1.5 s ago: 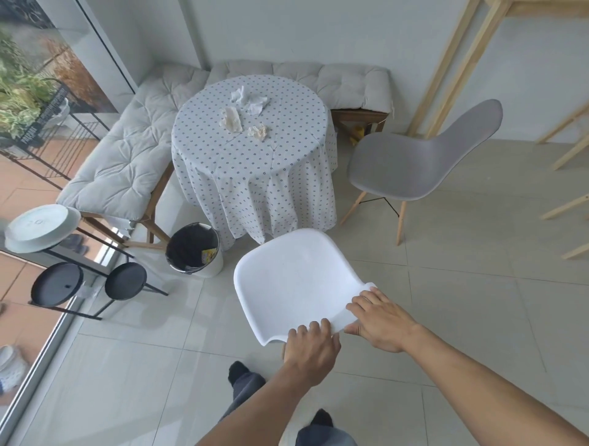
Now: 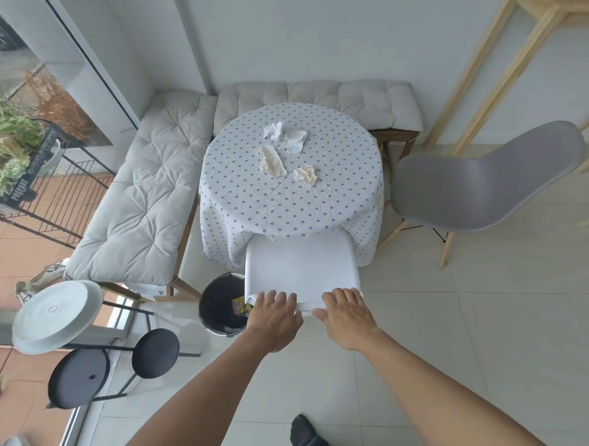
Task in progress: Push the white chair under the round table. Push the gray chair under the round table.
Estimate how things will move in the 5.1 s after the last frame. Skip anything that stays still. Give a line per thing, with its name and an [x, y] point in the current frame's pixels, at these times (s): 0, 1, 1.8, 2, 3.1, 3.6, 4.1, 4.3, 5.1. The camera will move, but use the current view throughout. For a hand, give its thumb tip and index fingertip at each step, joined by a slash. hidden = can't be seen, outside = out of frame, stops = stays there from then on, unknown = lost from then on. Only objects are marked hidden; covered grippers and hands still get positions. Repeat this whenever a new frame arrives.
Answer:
white chair: [302, 271] [320, 275] stops
gray chair: [469, 189] [469, 189] [469, 189] [469, 189] [469, 189] [467, 182] [455, 179] [441, 179] [388, 180]
left hand: [298, 311]/[289, 300] [440, 215]/[426, 191] [480, 135]/[464, 119] [473, 130]/[456, 117] [564, 157]/[536, 157] [584, 140]/[557, 149] [575, 126]/[559, 144] [552, 125]/[540, 140] [477, 120]/[467, 136]
right hand: [317, 308]/[328, 301] [480, 213]/[480, 196] [521, 123]/[514, 115] [510, 116]/[499, 109] [570, 140]/[543, 141] [581, 137]/[554, 141] [563, 131]/[546, 134] [544, 127]/[528, 129] [474, 116]/[463, 120]

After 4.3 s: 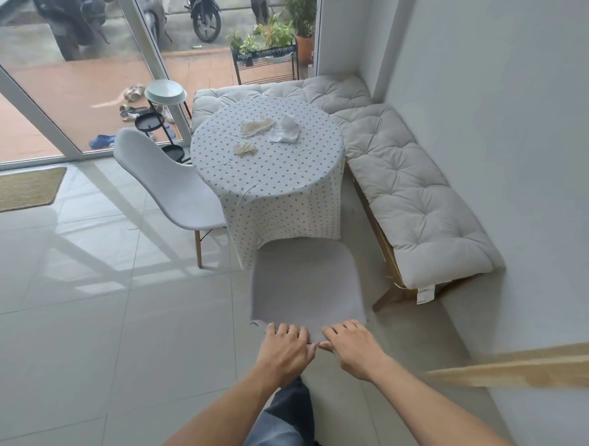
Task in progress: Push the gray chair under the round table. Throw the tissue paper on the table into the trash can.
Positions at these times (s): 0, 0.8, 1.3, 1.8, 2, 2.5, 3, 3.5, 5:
gray chair: [306, 292] [301, 244] [302, 240] [302, 251] [302, 251] [302, 251] [302, 251] hidden hidden
small crumpled beige tissue: [244, 149] [244, 149] [244, 149] [244, 149] [244, 149] [244, 149] [244, 149] [246, 146] [233, 117]
long beige tissue: [257, 127] [257, 127] [257, 127] [257, 127] [257, 127] [257, 127] [257, 127] [257, 127] [239, 116]
crumpled white tissue: [285, 131] [285, 131] [285, 131] [285, 131] [285, 131] [285, 131] [285, 131] [283, 127] [277, 117]
left hand: [315, 341]/[298, 335] [319, 257]/[303, 257] [313, 244]/[302, 247] [267, 200]/[257, 193] [246, 180]/[238, 175] [207, 145]/[206, 139] [234, 144]/[246, 130] [237, 146]/[248, 146] [226, 118]/[230, 119]
right hand: [322, 340]/[331, 334] [326, 254]/[329, 252] [323, 244]/[326, 239] [296, 200]/[301, 189] [277, 184]/[283, 174] [239, 149]/[251, 144] [262, 132]/[274, 127] [271, 138]/[279, 131] [280, 123]/[276, 118]

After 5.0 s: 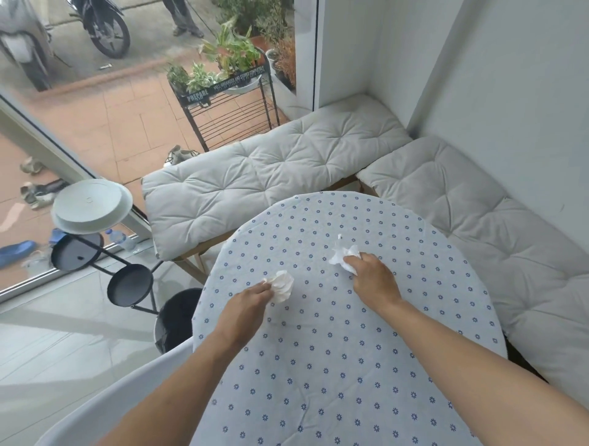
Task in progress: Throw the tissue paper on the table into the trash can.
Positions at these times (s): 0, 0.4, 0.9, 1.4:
small crumpled beige tissue: [269, 289] [175, 281] [128, 294] [170, 315]
long beige tissue: [281, 284] [189, 273] [137, 289] [175, 311]
crumpled white tissue: [345, 256] [247, 264] [149, 295] [188, 311]
left hand: [259, 300]/[267, 299] [160, 297]/[172, 297] [123, 311]/[132, 301] [180, 330]/[183, 313]
right hand: [365, 276]/[350, 262] [266, 282]/[250, 269] [165, 312]/[156, 308] [190, 333]/[194, 320]

